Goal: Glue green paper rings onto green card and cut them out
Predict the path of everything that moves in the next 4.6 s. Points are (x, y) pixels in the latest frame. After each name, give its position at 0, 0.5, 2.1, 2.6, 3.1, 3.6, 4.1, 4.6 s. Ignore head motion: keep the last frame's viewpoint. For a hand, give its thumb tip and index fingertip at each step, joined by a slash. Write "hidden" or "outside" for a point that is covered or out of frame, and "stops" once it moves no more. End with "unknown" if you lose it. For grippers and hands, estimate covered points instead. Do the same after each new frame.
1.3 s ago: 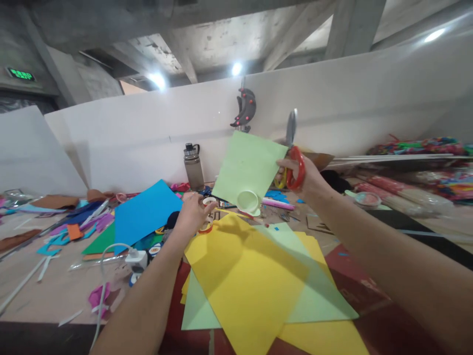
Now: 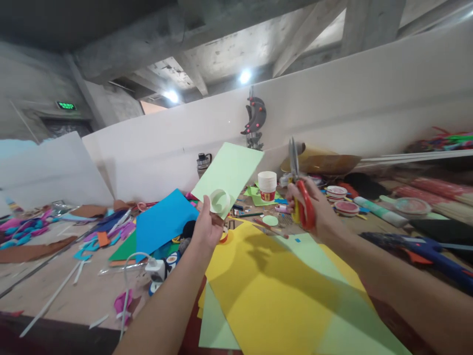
red and yellow handled scissors: (299, 187) (273, 223) (269, 227) (269, 228) (269, 229) (270, 230) (268, 232) (266, 233)
small light green card sheet: (228, 177) (222, 166) (231, 173) (233, 175) (236, 169) (238, 170) (240, 175) (240, 174)
light green paper ring: (220, 201) (225, 188) (237, 196) (233, 197) (231, 196) (231, 196) (226, 198) (228, 200)
left hand: (208, 194)/(215, 192) (209, 184)/(219, 180) (223, 193)/(228, 191) (217, 193)/(225, 191) (222, 190)/(223, 193) (224, 190)/(225, 190) (210, 189)/(216, 189) (221, 190)/(222, 192)
right hand: (286, 186)/(292, 181) (257, 222)/(256, 211) (256, 224)/(259, 227) unknown

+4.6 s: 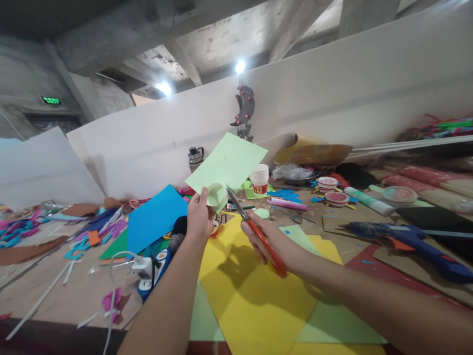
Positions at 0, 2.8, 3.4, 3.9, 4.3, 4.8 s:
red and yellow handled scissors: (253, 228) (257, 226) (258, 227) (259, 228) (261, 227) (262, 223)
small light green card sheet: (228, 169) (257, 177) (261, 188) (260, 193) (259, 194) (271, 198)
light green paper ring: (216, 195) (223, 193) (224, 192) (225, 194) (228, 195) (230, 194)
left hand: (208, 185)/(210, 187) (217, 189)/(220, 188) (220, 191)/(220, 192) (222, 194)/(221, 190) (227, 195)/(224, 188) (226, 195)/(227, 192)

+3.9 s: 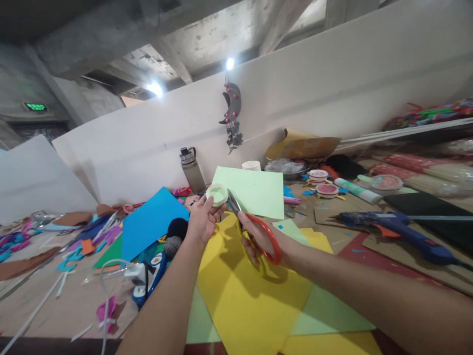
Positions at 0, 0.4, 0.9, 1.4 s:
small light green card sheet: (251, 191) (250, 192) (262, 195) (264, 195)

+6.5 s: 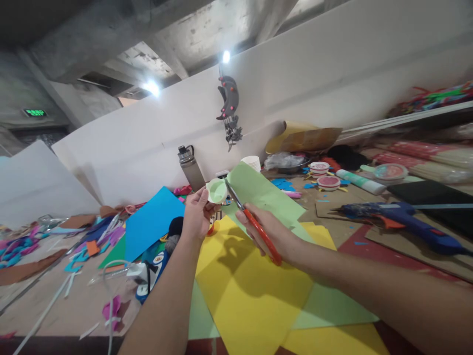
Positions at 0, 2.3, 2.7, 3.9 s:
small light green card sheet: (264, 197) (251, 195) (253, 199) (261, 208)

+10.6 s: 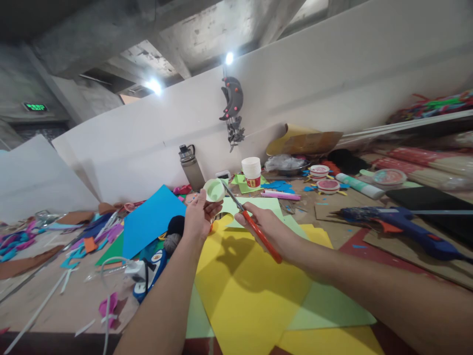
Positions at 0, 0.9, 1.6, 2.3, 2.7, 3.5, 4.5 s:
light green paper ring: (214, 190) (211, 193) (205, 195) (201, 195) (204, 195) (203, 194) (216, 197)
left hand: (205, 188)/(211, 192) (201, 188)/(207, 189) (200, 190)/(201, 192) (198, 192)/(197, 192) (201, 191)/(199, 193) (200, 189)/(198, 190) (216, 193)/(213, 193)
right hand: (234, 214)/(242, 221) (232, 220)/(239, 223) (230, 224)/(242, 227) (231, 223)/(243, 227) (231, 221)/(243, 228) (232, 221)/(244, 230) (235, 220)/(243, 223)

